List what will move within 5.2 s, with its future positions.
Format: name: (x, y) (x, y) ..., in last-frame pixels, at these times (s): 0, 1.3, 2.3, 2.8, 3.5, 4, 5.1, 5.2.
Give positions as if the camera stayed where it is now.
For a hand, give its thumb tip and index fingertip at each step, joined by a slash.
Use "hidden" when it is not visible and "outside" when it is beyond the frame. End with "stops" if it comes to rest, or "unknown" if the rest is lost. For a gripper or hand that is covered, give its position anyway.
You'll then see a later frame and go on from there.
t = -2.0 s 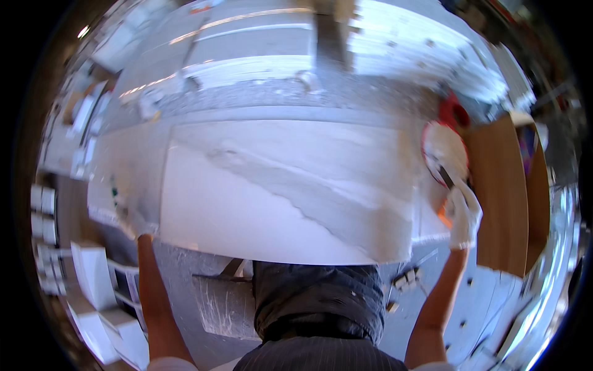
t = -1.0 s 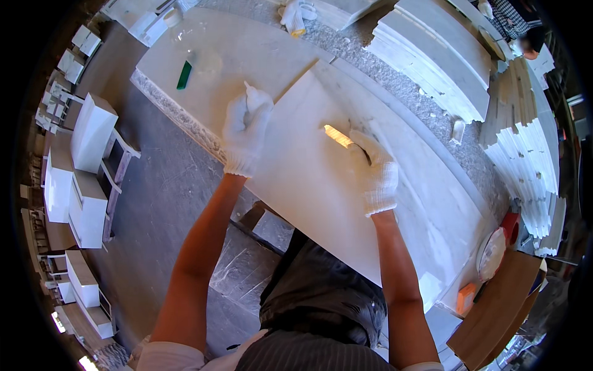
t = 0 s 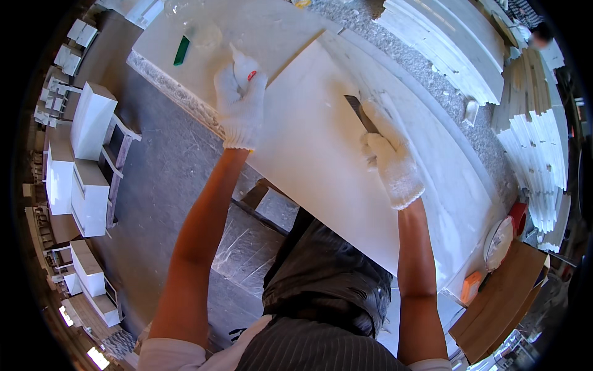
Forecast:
flat metal scraper blade: (360, 114) (334, 107) (337, 118) (354, 170) stops
small white glue bottle with red label: (245, 68) (248, 67) (253, 65) (284, 86) (301, 95) stops
left hand: (261, 74)/(242, 65) (265, 74)/(246, 65) (264, 74)/(250, 60) (284, 92)/(286, 72) (283, 98)/(298, 78) stops
right hand: (369, 139)/(369, 111) (352, 126)/(342, 108) (355, 135)/(342, 116) (364, 200)/(362, 175) (358, 200)/(363, 176) (360, 200)/(363, 176) stops

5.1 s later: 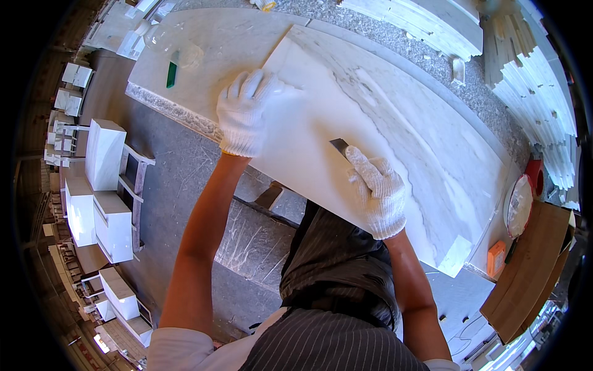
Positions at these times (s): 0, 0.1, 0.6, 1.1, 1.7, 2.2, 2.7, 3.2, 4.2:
flat metal scraper blade: (342, 148) (342, 148) (344, 148) (349, 150) (342, 152) (359, 174) (342, 210) (363, 192) (408, 189)
small white glue bottle with red label: (277, 88) (277, 88) (274, 86) (223, 66) (217, 75) stops
white marble tile with gray veins: (373, 135) (373, 135) (373, 135) (373, 135) (373, 135) (373, 135) (365, 136) (365, 139) (357, 136)
left hand: (262, 98)/(273, 77) (262, 99)/(272, 77) (267, 93)/(269, 74) (232, 70)/(220, 64) (226, 83)/(210, 76) (286, 126)/(265, 97) (299, 79)/(290, 48) (307, 92)/(304, 65) (308, 132)/(322, 95)
right hand: (356, 177)/(350, 153) (358, 177)/(351, 152) (363, 174)/(354, 152) (365, 174)/(357, 155) (363, 176)/(352, 153) (364, 201)/(360, 174) (355, 221)/(344, 207) (373, 205)/(365, 194) (408, 192)/(402, 185)

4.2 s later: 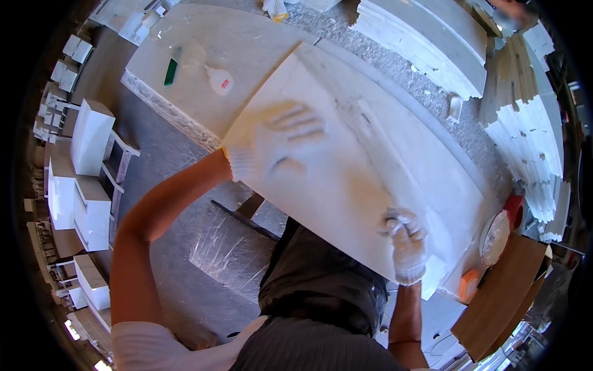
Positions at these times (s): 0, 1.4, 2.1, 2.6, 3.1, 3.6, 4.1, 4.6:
flat metal scraper blade: (391, 219) (323, 96) (301, 101) (290, 101) (290, 109) (294, 96) (291, 109) (295, 96)
left hand: (301, 154)/(320, 119) (311, 159)/(311, 122) (275, 173)/(274, 157) stops
right hand: (391, 221)/(386, 215) (342, 114)/(338, 103) (326, 117)/(317, 102) (320, 108)/(305, 98) (320, 111)/(302, 107) (321, 106)/(308, 98) (321, 115)/(304, 108) (324, 103)/(310, 98)

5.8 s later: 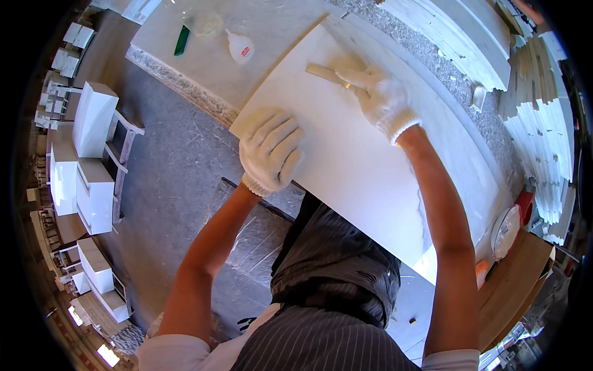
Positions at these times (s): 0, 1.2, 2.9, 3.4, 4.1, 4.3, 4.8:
flat metal scraper blade: (327, 75) (398, 157) (433, 217) (431, 213) (427, 217) (429, 219) (432, 227)
flat metal scraper blade: hidden hidden (428, 220) (417, 218) (438, 210) (440, 215) (422, 232)
left hand: (300, 149)/(299, 133) (395, 190)/(393, 185) (419, 230)/(414, 231) (416, 226)/(411, 230) (419, 225)/(414, 229) (420, 226)/(414, 229) (402, 225)/(419, 220)
right hand: (356, 89)/(342, 78) (418, 229)/(421, 209) (430, 240)/(435, 222) (424, 241)/(430, 222) (429, 234)/(433, 217) (429, 236)/(436, 219) (431, 249)/(437, 231)

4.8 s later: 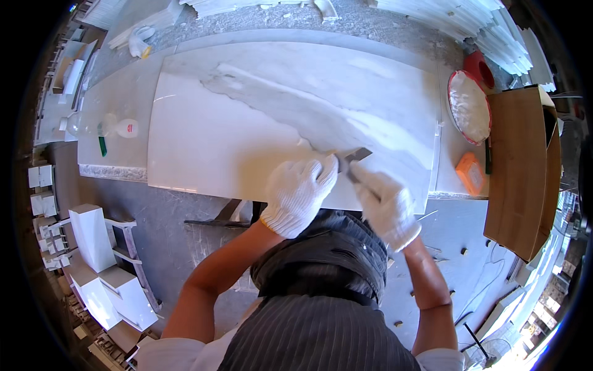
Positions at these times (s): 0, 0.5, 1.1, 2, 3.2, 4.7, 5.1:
flat metal scraper blade: (354, 157) (355, 158) (342, 153) (354, 158) hidden hidden hidden
flat metal scraper blade: (346, 169) (349, 175) (350, 159) (363, 144) (402, 168) (368, 109) (396, 93)
left hand: (319, 174)/(329, 159) (318, 176)/(329, 159) (335, 173)/(333, 181) (330, 177)/(327, 167) (444, 94)/(453, 80) (272, 148)/(280, 115) (228, 64)/(211, 45)
right hand: (369, 179)/(365, 158) (368, 190)/(365, 168) (361, 189)/(358, 163) (370, 174)/(382, 144) (406, 193)/(409, 171) (363, 132)/(376, 107) (392, 128)/(409, 100)

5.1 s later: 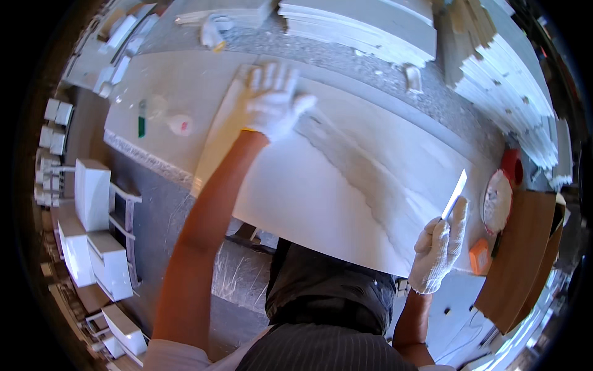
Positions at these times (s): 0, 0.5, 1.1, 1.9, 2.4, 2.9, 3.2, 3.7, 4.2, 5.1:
flat metal scraper blade: (455, 194) (520, 226) (467, 226) (422, 217) (404, 213) (442, 194) (382, 181) (302, 169) (268, 173) (252, 192)
left hand: (310, 101)/(297, 72) (399, 241)/(410, 219) (378, 143)/(374, 119) (328, 256)/(336, 230) (287, 225)/(281, 198) (367, 225)/(378, 196) (301, 219)/(297, 191) (292, 226)/(284, 195) (279, 264)/(274, 251) (268, 255)/(263, 241)
right hand: (445, 223)/(461, 200) (494, 259)/(507, 234) (459, 248)/(474, 215) (406, 248)/(402, 229) (391, 232)/(386, 222) (421, 219)/(418, 202) (383, 210)/(390, 185) (323, 189)/(316, 169) (290, 190)/(282, 171) (281, 196)/(268, 184)

